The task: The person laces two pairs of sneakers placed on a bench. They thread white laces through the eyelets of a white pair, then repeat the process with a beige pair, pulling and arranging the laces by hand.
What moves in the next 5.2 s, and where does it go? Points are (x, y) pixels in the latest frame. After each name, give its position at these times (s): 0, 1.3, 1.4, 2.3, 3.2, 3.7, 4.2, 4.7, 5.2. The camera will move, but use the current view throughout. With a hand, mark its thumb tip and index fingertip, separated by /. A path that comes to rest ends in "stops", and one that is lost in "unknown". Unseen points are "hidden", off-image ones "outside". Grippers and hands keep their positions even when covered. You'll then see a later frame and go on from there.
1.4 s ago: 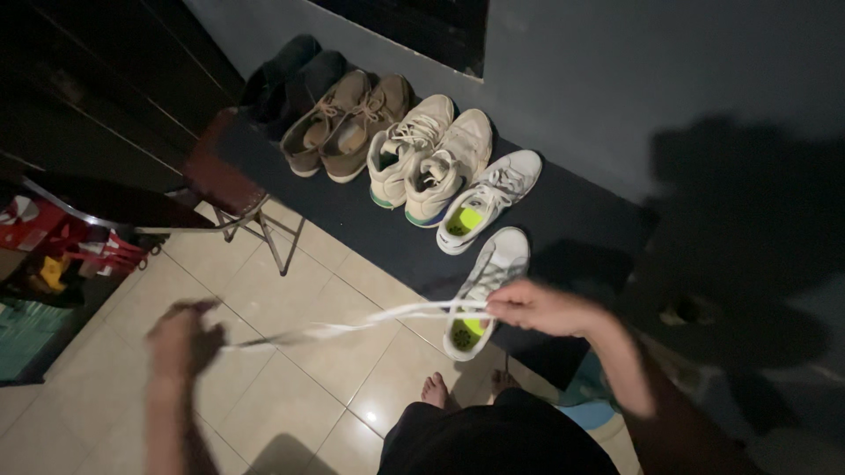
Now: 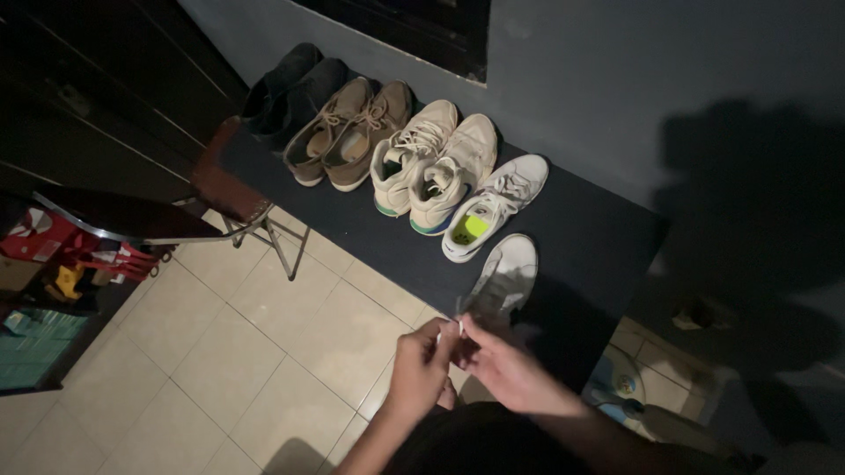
white shoelace: (456, 327) (472, 314) (473, 315) (470, 315) (387, 317) (545, 335) (506, 344) (483, 326) (475, 334)
left hand: (452, 329)/(462, 349) (469, 313)/(473, 308) (467, 316)/(472, 311) (473, 307)/(477, 310) (311, 200)/(322, 207) (350, 318)/(355, 317) (344, 312)/(351, 309) (474, 313)/(473, 322) (424, 285)/(425, 293)
right hand: (472, 320)/(459, 323) (472, 319)/(488, 290) (470, 322)/(486, 291) (482, 299)/(494, 285) (447, 402)/(451, 418) (527, 335)/(524, 342) (563, 342)/(567, 346) (481, 320)/(485, 298) (481, 355)/(478, 372)

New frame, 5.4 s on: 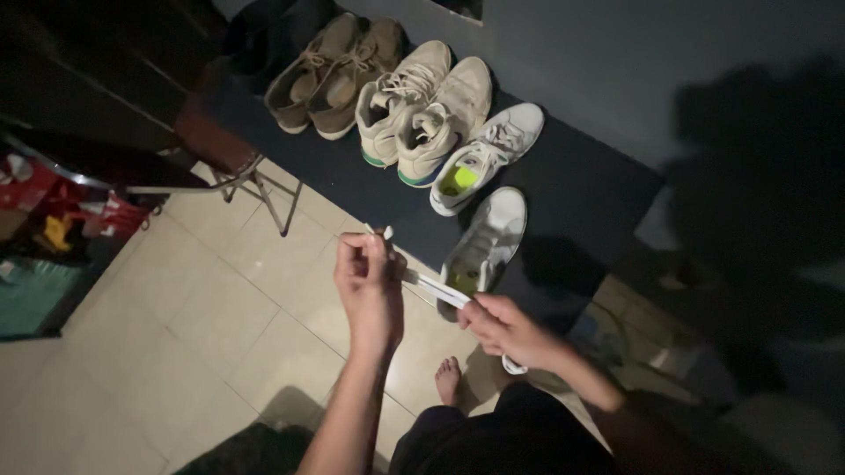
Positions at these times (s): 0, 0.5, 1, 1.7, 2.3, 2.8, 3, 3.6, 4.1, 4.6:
white shoelace: (436, 288) (455, 299) (497, 274) (471, 254) (595, 162) (614, 156) (618, 156) (623, 164) stops
white sneaker without laces: (485, 251) (485, 251) (485, 251) (485, 251) (485, 251) (483, 242) (489, 238) (516, 230) (508, 234) (532, 182)
white sneaker with laces: (486, 158) (486, 158) (486, 158) (486, 158) (486, 158) (486, 158) (486, 158) (486, 158) (480, 172) (468, 196)
white shoelace: (498, 142) (498, 142) (498, 142) (498, 142) (498, 142) (498, 142) (498, 142) (498, 142) (489, 160) (476, 186)
left hand: (373, 234)/(377, 245) (400, 245)/(403, 240) (483, 238)/(487, 221) (486, 249)/(485, 236) (478, 183)/(484, 186) (477, 311)/(429, 260) (481, 309)/(445, 267) (499, 268)/(463, 237) (443, 237)/(442, 241) (434, 264)/(442, 255)
right hand: (469, 308)/(466, 329) (523, 308)/(513, 308) (500, 267)/(517, 254) (481, 295)/(480, 280) (607, 169)/(602, 173) (628, 177)/(643, 152) (633, 179)/(644, 155) (577, 165)/(588, 158) (508, 253)/(508, 231) (542, 178)/(544, 172)

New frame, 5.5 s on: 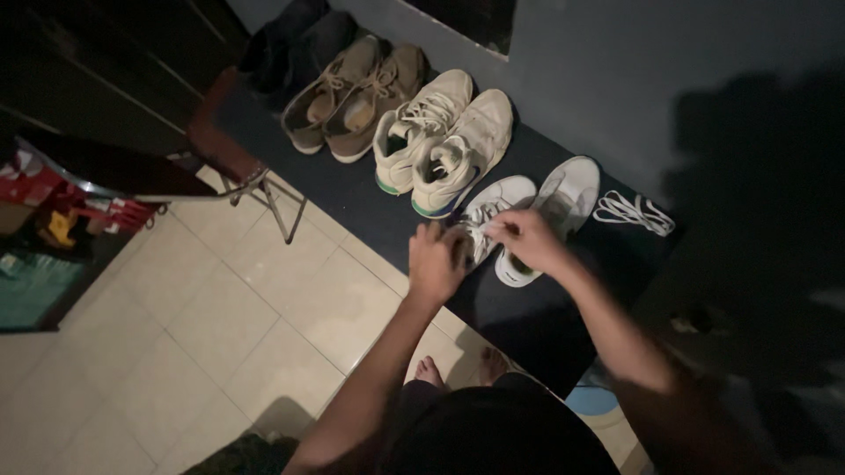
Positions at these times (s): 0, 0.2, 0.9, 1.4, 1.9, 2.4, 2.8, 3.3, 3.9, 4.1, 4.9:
white sneaker with laces: (483, 227) (482, 229) (479, 232) (467, 245) (468, 246) (467, 248) (461, 244) (464, 242) (467, 242) (466, 245) (460, 247)
white shoelace: (477, 230) (470, 241) (467, 248) (455, 261) (452, 260) (453, 252) (437, 255) (451, 247) stops
left hand: (465, 244)/(462, 236) (462, 245)/(458, 238) (462, 270)/(461, 263) (437, 280)/(438, 275) (434, 270)/(432, 271) (416, 268)/(409, 274) (341, 322)/(335, 330) (438, 272)/(437, 234) (448, 271)/(448, 244) (447, 272)/(453, 248) (355, 251)/(346, 235)
right hand: (489, 233)/(490, 231) (486, 258)/(475, 249) (468, 239)/(471, 233) (466, 240)/(466, 230) (464, 259)/(474, 242) (475, 267)/(479, 245) (471, 263)/(476, 239) (455, 259)/(466, 248) (467, 237)/(476, 245) (454, 263)/(461, 257) (501, 265)/(504, 259)

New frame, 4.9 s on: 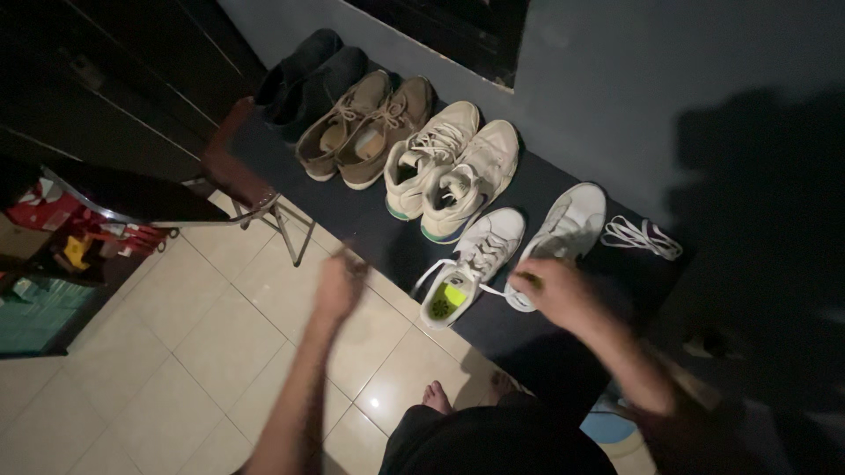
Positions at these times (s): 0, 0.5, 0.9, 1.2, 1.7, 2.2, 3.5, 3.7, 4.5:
left hand: (368, 271)/(359, 255) (462, 276)/(469, 263) (463, 268)/(464, 262) (471, 275)/(477, 262) (451, 267)/(452, 267) (464, 275)/(465, 269) (375, 241)/(382, 246) (402, 257)/(389, 255) (453, 271)/(451, 259)
right hand: (514, 286)/(516, 281) (472, 275)/(474, 275) (492, 267)/(484, 277) (482, 268)/(481, 277) (477, 275)/(484, 283) (479, 273)/(484, 277) (554, 259)/(545, 263) (533, 268)/(535, 269) (505, 302)/(516, 308)

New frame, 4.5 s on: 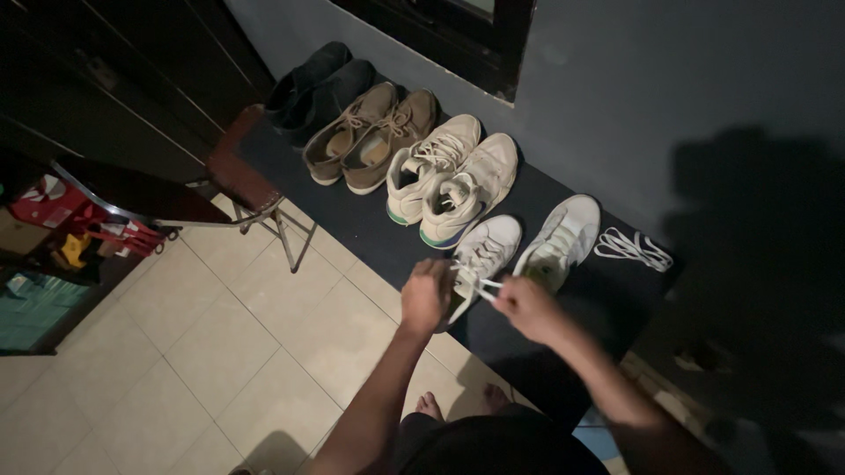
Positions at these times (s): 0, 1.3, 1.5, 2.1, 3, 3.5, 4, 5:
left hand: (450, 275)/(447, 263) (465, 277)/(469, 273) (465, 284)/(469, 279) (461, 281)/(465, 278) (468, 276)/(474, 265) (459, 268)/(455, 267) (447, 251)/(451, 256) (439, 261)/(428, 267)
right hand: (500, 306)/(510, 313) (482, 277)/(485, 276) (479, 280)/(482, 276) (479, 285)/(484, 286) (489, 280)/(491, 282) (496, 277)/(497, 281) (538, 278)/(532, 283) (586, 265)/(578, 277)

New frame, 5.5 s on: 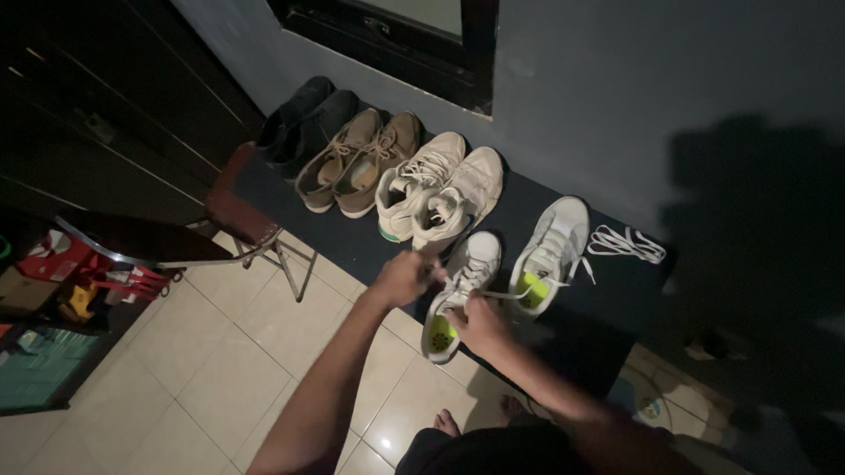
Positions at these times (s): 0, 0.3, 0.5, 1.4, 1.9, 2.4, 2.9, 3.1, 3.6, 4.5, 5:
left hand: (440, 273)/(435, 269) (369, 252)/(378, 257) (372, 255)/(377, 273) (431, 276)/(431, 271) (475, 315)/(459, 300) (465, 320)/(465, 310) (465, 322)/(469, 312) (464, 322)/(465, 309) (466, 323)/(462, 312) (383, 264)/(381, 256) (454, 292)/(458, 283)
right hand: (453, 308)/(464, 305) (470, 314)/(482, 319) (464, 315)/(477, 318) (461, 316)/(465, 328) (481, 312)/(477, 301) (475, 308)/(474, 306) (476, 311)/(475, 308) (479, 314)/(475, 308) (469, 313)/(478, 302) (460, 322)/(473, 301) (469, 286)/(471, 280)

